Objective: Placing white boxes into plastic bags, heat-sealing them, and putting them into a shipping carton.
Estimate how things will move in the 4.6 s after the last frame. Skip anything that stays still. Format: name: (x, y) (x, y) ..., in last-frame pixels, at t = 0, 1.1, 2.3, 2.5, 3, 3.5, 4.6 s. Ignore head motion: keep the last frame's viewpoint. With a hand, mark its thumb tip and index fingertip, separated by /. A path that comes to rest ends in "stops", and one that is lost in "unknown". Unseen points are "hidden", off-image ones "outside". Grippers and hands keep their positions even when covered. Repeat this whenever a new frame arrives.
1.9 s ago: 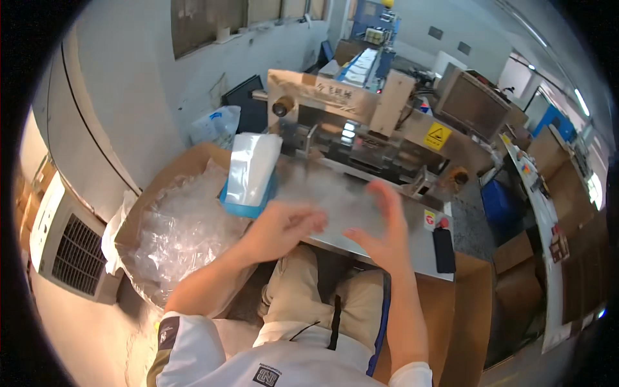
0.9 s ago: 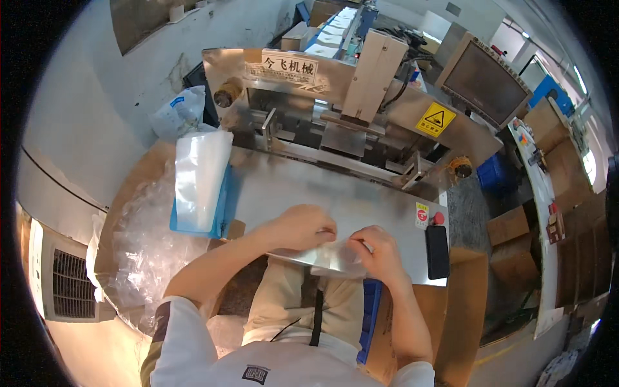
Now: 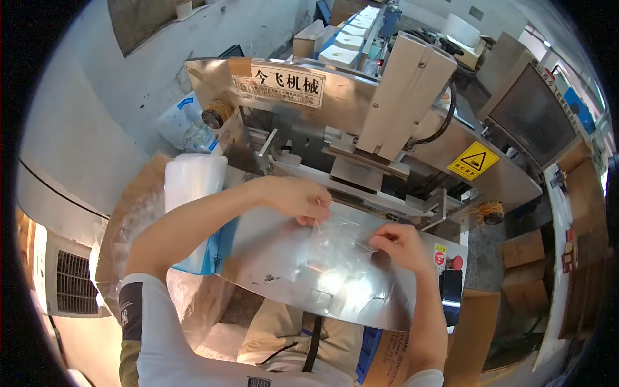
clear plastic bag: (340, 259) (335, 218) (339, 223) (341, 224) (337, 244) (342, 245) (346, 294)
white napkin stack with gold logo: hidden hidden hidden hidden (336, 249) (341, 247) (344, 299)
left hand: (330, 218)/(321, 220) (355, 176)/(352, 165) (342, 291)/(332, 265) (339, 290)/(323, 261) (324, 284)/(300, 252) (321, 242)/(309, 225) (342, 297)/(343, 254)
right hand: (375, 241)/(376, 242) (360, 199)/(370, 183) (371, 181)/(378, 166) (372, 175)/(378, 168) (389, 236)/(398, 212) (364, 253)/(375, 239) (379, 295)/(387, 277)

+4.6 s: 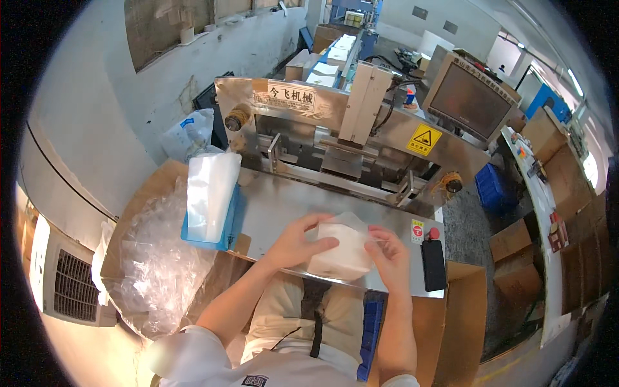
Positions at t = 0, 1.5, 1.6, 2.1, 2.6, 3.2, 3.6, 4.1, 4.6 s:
clear plastic bag: (341, 246) (356, 252) (357, 251) (352, 251) (354, 262) (359, 256) (360, 241) (357, 241) (358, 246)
white napkin stack with gold logo: (340, 251) (353, 260) (354, 259) (347, 264) (348, 275) (354, 259) (359, 247) stops
left hand: (338, 248)/(336, 218) (353, 246)/(348, 233) (353, 246)/(348, 231) (330, 222)/(351, 236) (329, 233)/(353, 247) (345, 258)/(352, 230) (348, 264)/(338, 222) (349, 264)/(348, 239) (347, 247)/(347, 234)
right hand: (368, 248)/(373, 234) (369, 257)/(402, 220) (371, 257)/(403, 220) (385, 255)/(404, 221) (386, 247)/(401, 221) (391, 250)/(396, 242) (384, 269)/(401, 244) (365, 271)/(378, 248) (386, 258)/(390, 250)

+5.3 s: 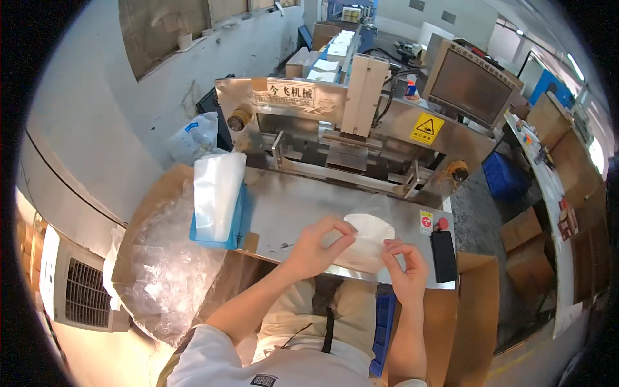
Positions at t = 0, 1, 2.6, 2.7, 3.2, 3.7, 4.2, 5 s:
clear plastic bag: (365, 240) (371, 237) (356, 248) (355, 248) (360, 252) (354, 246) (288, 217) (348, 253)
white napkin stack with gold logo: (365, 242) (369, 243) (356, 248) (355, 248) (360, 252) (353, 257) (288, 224) (346, 261)
left hand: (353, 241)/(352, 234) (358, 265)/(353, 214) (344, 225)/(359, 235) (344, 225)/(359, 234) (348, 228)/(365, 236) (343, 233)/(345, 240) (280, 203)/(287, 212) (345, 257)/(341, 227)
right hand: (386, 257)/(392, 251) (403, 251)/(409, 248) (392, 247)/(393, 235) (392, 246)/(393, 235) (394, 251)/(398, 236) (376, 253)/(383, 238) (379, 260)/(381, 247) (361, 270)/(375, 233)

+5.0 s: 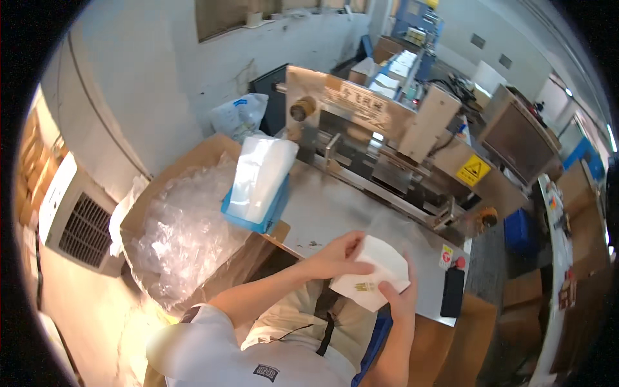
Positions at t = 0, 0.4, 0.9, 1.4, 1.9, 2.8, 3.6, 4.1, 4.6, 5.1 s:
clear plastic bag: (375, 266) (397, 268) (379, 260) (424, 298) (523, 245) hidden hidden hidden hidden hidden
white napkin stack with gold logo: (371, 273) (389, 274) (375, 267) (420, 305) (519, 246) hidden hidden hidden hidden hidden
clear plastic bag: hidden hidden hidden hidden hidden hidden (262, 178) (259, 170) (358, 251) (366, 276)
left hand: (374, 270)/(376, 240) (261, 176)/(242, 161) (360, 275)/(360, 224) (388, 285)/(390, 263) (368, 303)/(387, 267) (385, 308)/(393, 273) (261, 160)/(246, 152) (251, 138)/(251, 137) (361, 232)/(362, 237) (375, 255)/(382, 237)
right hand: (384, 285)/(403, 255) (404, 276)/(420, 262) (383, 284)/(415, 254) (426, 318)/(450, 296) (523, 251)/(525, 256) (506, 231)/(503, 228) (412, 274)/(422, 266) (413, 271)/(424, 261) (383, 251)/(389, 235) (380, 268)/(384, 265)

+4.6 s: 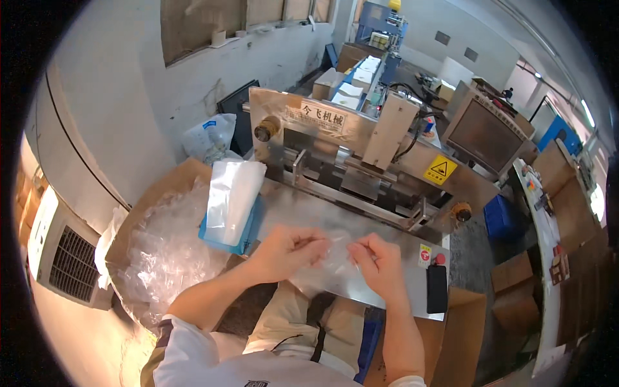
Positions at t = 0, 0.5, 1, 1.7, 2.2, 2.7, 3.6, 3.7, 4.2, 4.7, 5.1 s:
clear plastic bag: (329, 263) (342, 281) (345, 262) (342, 201) (345, 201) (344, 207) stops
left hand: (328, 245)/(331, 249) (346, 265)/(351, 247) (326, 255)/(322, 252) (342, 185)/(342, 176) (349, 252)/(343, 233) (353, 265)/(342, 242) (354, 264)/(344, 240) (354, 264)/(343, 239) (343, 273)/(335, 248) (319, 276)/(313, 255) (315, 256)/(309, 241)
right hand: (354, 260)/(358, 244) (354, 276)/(358, 273) (369, 274)/(372, 272) (374, 191)/(378, 193) (360, 199)/(369, 185) (368, 188)/(373, 187) (376, 270)/(382, 262) (375, 271)/(381, 263) (372, 272)/(379, 264) (380, 271)/(381, 264) (381, 270)/(383, 263)

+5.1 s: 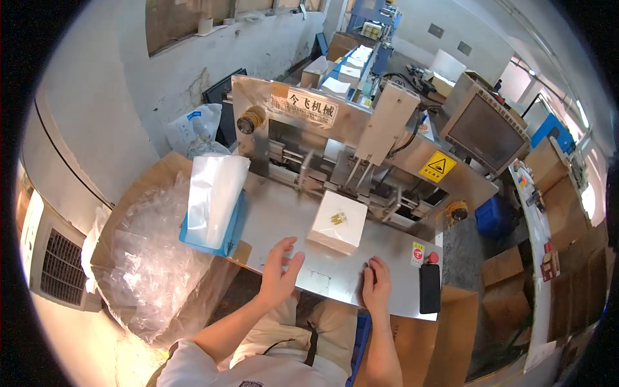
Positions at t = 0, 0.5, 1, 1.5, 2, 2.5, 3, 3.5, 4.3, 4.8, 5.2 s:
clear plastic bag: (339, 222) (348, 222) (370, 238) (362, 249) (364, 253) (372, 272) (377, 283) (376, 287) (390, 286) (380, 293) (378, 287)
white napkin stack with gold logo: (338, 223) (342, 223) (356, 247) (351, 253) (354, 253) (358, 270) (362, 275) (360, 275) (374, 278) (370, 280) (369, 276)
left hand: (304, 258)/(297, 242) (330, 217)/(323, 208) (338, 259)/(330, 221) (337, 236)/(337, 227) (340, 269)/(336, 230) (348, 256)/(343, 235) (359, 256)/(351, 221) (362, 266)/(357, 225) (352, 298)/(358, 246) (350, 276)/(356, 250) (350, 267)/(352, 259)
right hand: (373, 270)/(375, 263) (364, 237)/(370, 229) (363, 262)/(383, 235) (378, 247)/(379, 242) (369, 263)/(383, 236) (378, 262)/(389, 236) (390, 265)/(396, 244) (394, 261)/(392, 252) (417, 253)/(413, 255) (404, 259)/(399, 263) (404, 261)/(400, 263)

